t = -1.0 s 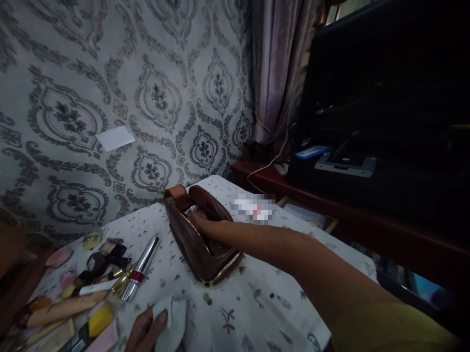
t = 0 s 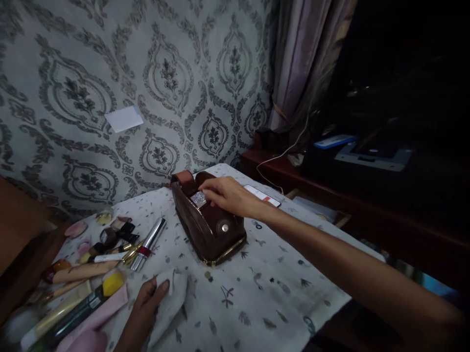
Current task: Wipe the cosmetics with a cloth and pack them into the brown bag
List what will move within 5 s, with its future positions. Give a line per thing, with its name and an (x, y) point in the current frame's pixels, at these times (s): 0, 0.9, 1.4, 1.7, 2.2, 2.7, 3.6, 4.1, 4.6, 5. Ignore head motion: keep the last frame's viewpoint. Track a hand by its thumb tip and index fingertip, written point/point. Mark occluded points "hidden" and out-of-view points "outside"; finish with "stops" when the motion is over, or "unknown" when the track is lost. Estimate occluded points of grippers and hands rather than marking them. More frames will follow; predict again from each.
white cloth: (170, 301) (158, 300) (135, 296) (138, 288) (143, 292) (147, 288) (125, 285) hidden hidden hidden
left hand: (170, 278)/(174, 277) (161, 277)/(160, 281) (135, 278)/(129, 275) (131, 279)/(127, 275) (135, 282)/(132, 276) (139, 287)/(137, 281) (121, 275)/(131, 271) (73, 231)/(68, 233) (88, 222)/(84, 221) (87, 225)/(80, 224)
right hand: (205, 191)/(197, 192) (172, 272)/(165, 276) (140, 273)/(134, 270) (141, 258)/(140, 256) (141, 261)/(139, 261) (141, 259)/(140, 260) (137, 258)/(140, 259) (138, 253)/(141, 258) (147, 252)/(146, 260) (142, 253)/(144, 261)

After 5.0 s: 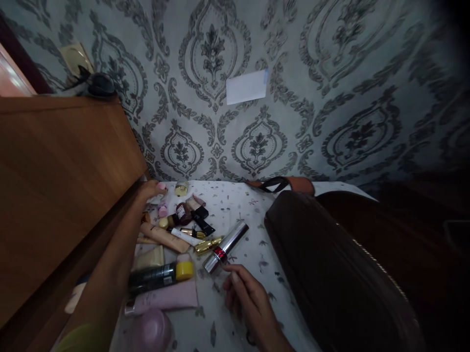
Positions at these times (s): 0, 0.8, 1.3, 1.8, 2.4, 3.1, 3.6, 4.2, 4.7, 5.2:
white cloth: hidden hidden (254, 321) (230, 306) (214, 333) (225, 342) (227, 351) (213, 344) stops
round pink compact: (161, 187) (242, 282) (244, 307) (248, 341) (240, 316) (254, 312) (256, 308) (246, 319) (247, 307) (253, 318)
left hand: (167, 190)/(162, 187) (240, 314)/(231, 255) (258, 318)/(264, 294) (236, 290)/(237, 283) (214, 279)/(222, 276) (224, 303)/(231, 279) (239, 315)/(243, 310) (225, 296)/(228, 294) (226, 295)/(228, 288) (226, 296)/(230, 288)
right hand: (230, 271)/(220, 271) (251, 270)/(239, 276) (260, 302)/(242, 289) outside/(227, 310) (246, 302)/(236, 292) (234, 333)/(238, 283) (236, 326)/(243, 281) outside/(237, 275) (240, 338)/(238, 273) (249, 340)/(242, 292)

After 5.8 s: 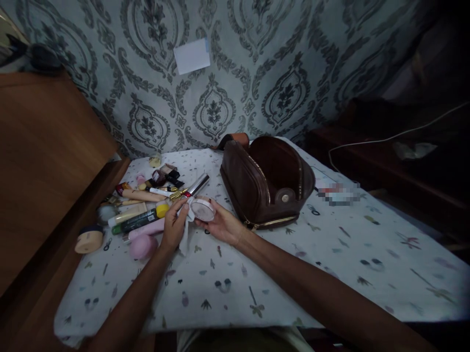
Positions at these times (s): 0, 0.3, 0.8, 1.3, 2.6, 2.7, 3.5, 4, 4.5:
round pink compact: (203, 209) (204, 207) (199, 209) (199, 212) (202, 203) (204, 202) (197, 213) (207, 200) (210, 200)
left hand: (188, 204)/(191, 199) (191, 204)/(193, 199) (188, 204)/(189, 200) (188, 204)/(191, 200) (189, 207)/(186, 202) (191, 209)/(188, 203) (188, 206)/(193, 198) (196, 211)/(199, 204) (184, 209)/(184, 208)
right hand: (208, 198)/(200, 199) (212, 193)/(199, 200) (207, 198)/(191, 207) (202, 206)/(200, 208) (212, 201)/(212, 198) (212, 200)/(214, 196) (203, 215)/(200, 200) (213, 201)/(213, 192) (218, 200)/(212, 194)

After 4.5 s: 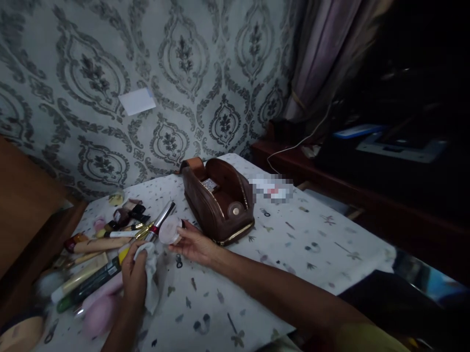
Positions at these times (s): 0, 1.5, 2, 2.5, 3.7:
white cloth: (152, 274) (159, 274) (161, 269) (162, 268) (164, 265)
round pink compact: (170, 231) (210, 179) hidden hidden (207, 181)
left hand: (145, 249)/(146, 247) (162, 247)/(162, 245) stops
right hand: (177, 230)/(174, 223) (208, 174)/(209, 170) unknown

